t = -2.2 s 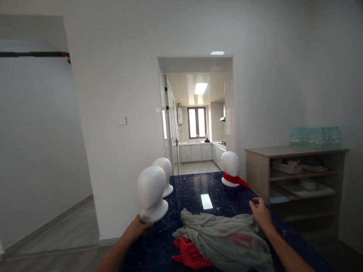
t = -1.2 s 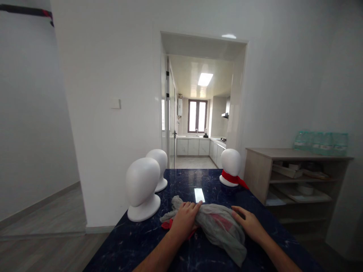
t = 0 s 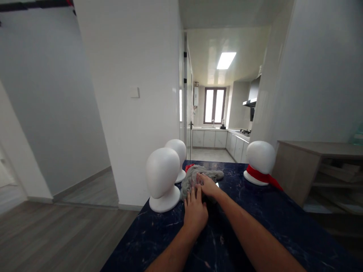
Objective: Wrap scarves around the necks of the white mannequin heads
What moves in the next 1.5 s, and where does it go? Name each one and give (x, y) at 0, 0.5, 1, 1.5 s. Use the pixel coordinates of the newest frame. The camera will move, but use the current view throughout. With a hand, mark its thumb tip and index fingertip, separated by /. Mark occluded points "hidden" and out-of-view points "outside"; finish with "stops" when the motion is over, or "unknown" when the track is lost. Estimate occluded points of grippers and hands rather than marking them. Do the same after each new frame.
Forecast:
white mannequin head: (260, 162) (260, 162) (261, 161) (245, 176)
long red scarf: (264, 178) (260, 175) (258, 174) (262, 200)
left hand: (202, 204)/(199, 187) (220, 212)/(221, 198) (212, 204)/(212, 203) (222, 216)/(217, 191)
right hand: (199, 184)/(198, 174) (261, 183)/(260, 181) (265, 184)/(260, 180) (257, 204)/(249, 200)

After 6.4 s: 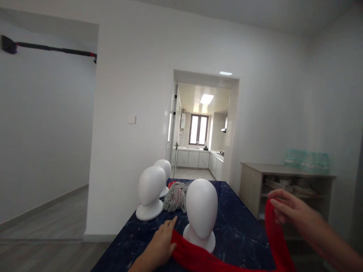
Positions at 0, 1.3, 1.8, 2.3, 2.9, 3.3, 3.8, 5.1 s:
white mannequin head: (201, 215) (128, 222) (131, 212) stops
long red scarf: (224, 264) (205, 259) (195, 253) (209, 258) (215, 254) hidden hidden (180, 201)
left hand: (174, 247)/(178, 220) (129, 238)/(123, 220) (103, 262)/(90, 235) outside/(170, 247) (179, 234)/(181, 237) unknown
right hand: (272, 198)/(269, 199) (220, 229)/(219, 224) (177, 211)/(176, 198) (215, 215)/(213, 217) (236, 216)/(233, 217) (233, 216)/(230, 216) (231, 218)/(229, 219) (228, 219)/(227, 217)

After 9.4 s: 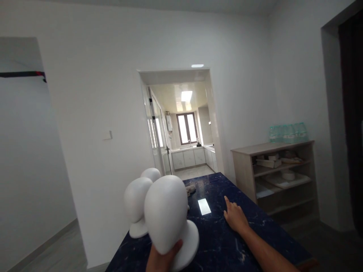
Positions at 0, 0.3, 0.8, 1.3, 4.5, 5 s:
white mannequin head: (168, 219) (195, 196) (196, 199) stops
long red scarf: (174, 207) (174, 207) (174, 207) (174, 203) (175, 230) (188, 239)
left hand: (176, 238)/(168, 229) (203, 210)/(192, 199) (202, 212)/(195, 201) (175, 223)/(178, 217) (181, 216)/(177, 202) unknown

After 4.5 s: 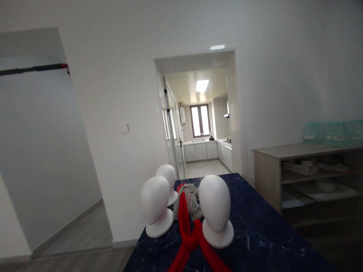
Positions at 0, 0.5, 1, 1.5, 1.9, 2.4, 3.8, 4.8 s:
long red scarf: (191, 238) (205, 251) (221, 265) (208, 250) (221, 245) (231, 181) (237, 219) (233, 231)

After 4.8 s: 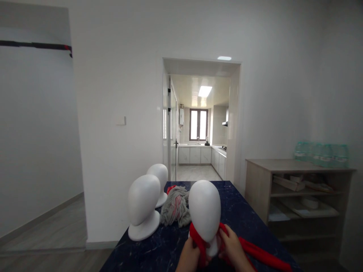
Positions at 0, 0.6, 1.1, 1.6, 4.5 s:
long red scarf: (221, 240) (224, 246) (223, 250) (219, 256) (216, 261)
left hand: (207, 244)/(205, 238) (209, 252)/(210, 245) (215, 255)/(214, 248) (215, 261)/(215, 250) (207, 249)/(203, 244)
right hand: (217, 228)/(216, 226) (227, 226)/(227, 231) (225, 249)/(223, 243) (208, 248)/(203, 249) unknown

